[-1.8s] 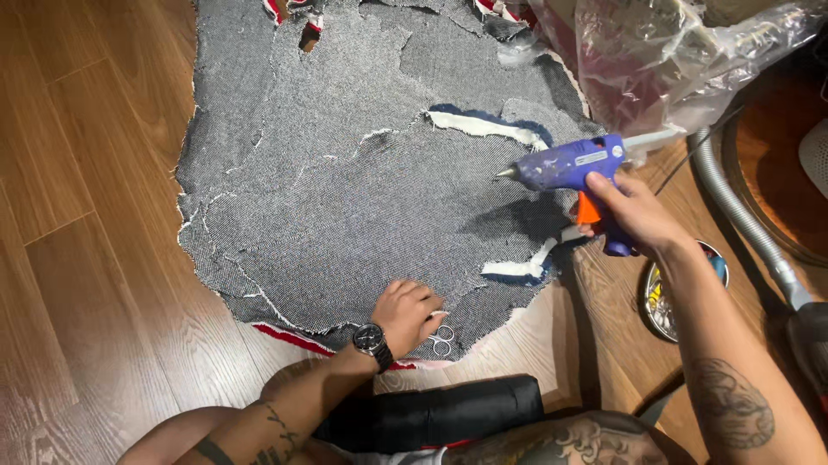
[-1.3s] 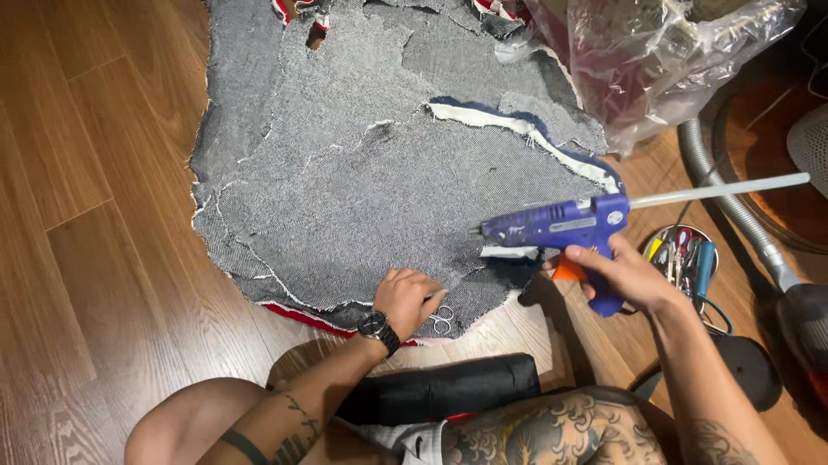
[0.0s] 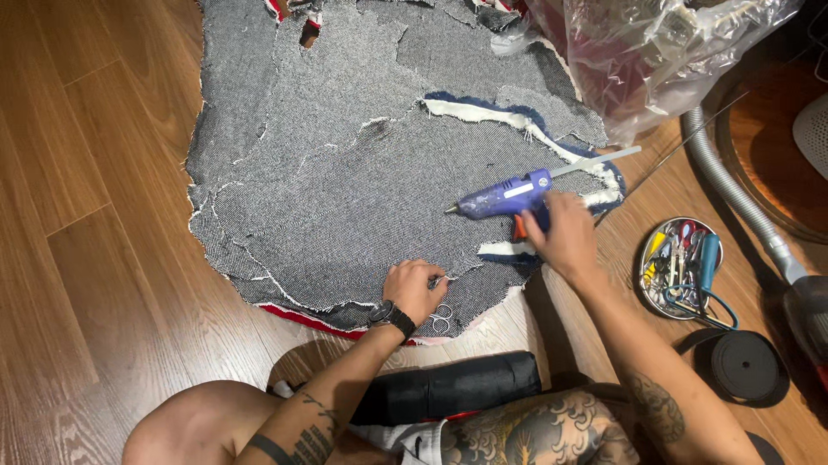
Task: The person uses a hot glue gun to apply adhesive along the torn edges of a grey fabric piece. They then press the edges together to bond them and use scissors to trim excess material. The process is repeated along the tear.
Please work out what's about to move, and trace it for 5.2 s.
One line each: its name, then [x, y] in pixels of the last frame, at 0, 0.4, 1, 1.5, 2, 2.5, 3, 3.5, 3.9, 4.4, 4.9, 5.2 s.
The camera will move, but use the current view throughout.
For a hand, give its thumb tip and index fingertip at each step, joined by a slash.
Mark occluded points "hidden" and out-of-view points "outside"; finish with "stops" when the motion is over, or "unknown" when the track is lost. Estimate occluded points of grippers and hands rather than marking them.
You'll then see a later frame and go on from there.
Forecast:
left hand: [445, 281]/[442, 278] [442, 277]/[440, 277] [450, 264]/[446, 264] [441, 263]/[443, 263] [443, 273]/[443, 264] [434, 285]/[428, 263] [427, 284]/[423, 273] [427, 285]/[423, 277] [429, 286]/[436, 281] [438, 286]/[438, 282] [434, 287]/[431, 273] [431, 286]/[424, 282]
right hand: [522, 216]/[543, 199] [481, 268]/[474, 257] [471, 250]/[464, 244] [452, 287]/[446, 268] [452, 291]/[449, 269] [448, 302]/[443, 268] [443, 315]/[440, 269] [441, 322]/[437, 279] [448, 319]/[445, 273] [449, 311]/[444, 273] [447, 312]/[441, 275] [446, 317]/[438, 277]

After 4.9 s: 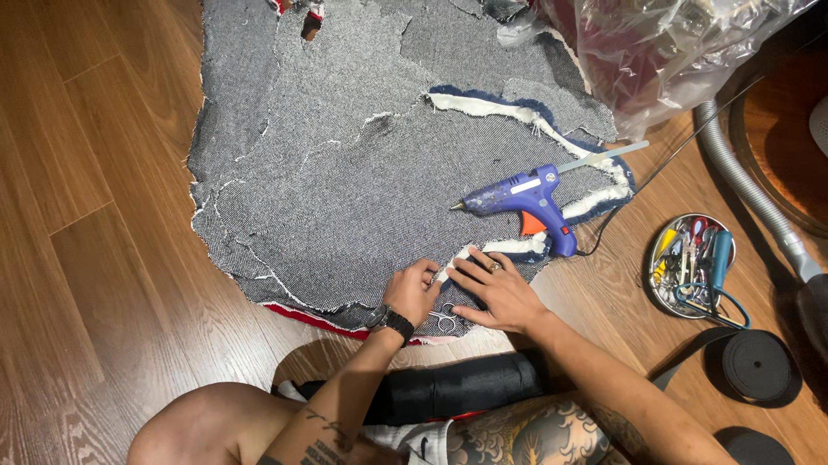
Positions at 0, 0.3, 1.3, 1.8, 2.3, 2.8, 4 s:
small silver scissors: [437, 315] [437, 315] [437, 315] [432, 311] [444, 321] [508, 272] [464, 264]
right hand: [453, 311]/[447, 273] [451, 316]/[444, 275] [452, 317]/[446, 271] [439, 337]/[439, 324] [463, 332]/[456, 319] [533, 288]/[537, 270] [481, 235]/[482, 245]

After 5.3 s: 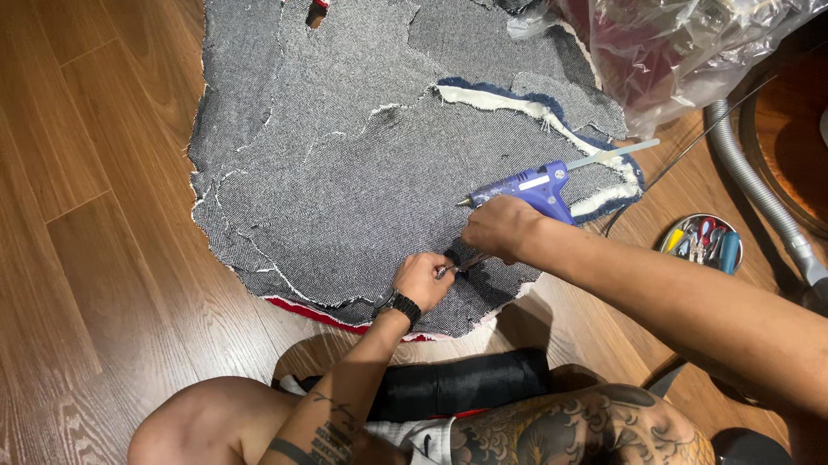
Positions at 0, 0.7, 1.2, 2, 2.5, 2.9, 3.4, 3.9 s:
small silver scissors: [471, 261] [475, 262] [473, 261] [472, 262] [476, 261] [481, 256] [471, 271] [454, 267]
left hand: [452, 274]/[453, 267] [451, 272]/[449, 269] [450, 271]/[449, 268] [449, 273]/[449, 271] [449, 272]/[451, 269] [446, 277]/[443, 267] [424, 296]/[426, 285] [427, 279]/[428, 278]
right hand: [496, 239]/[497, 245] [521, 260]/[504, 247] [511, 259]/[497, 246] [509, 259]/[492, 248] [510, 258]/[493, 246] [531, 262]/[510, 241] [512, 275]/[500, 255] [496, 264]/[480, 245]

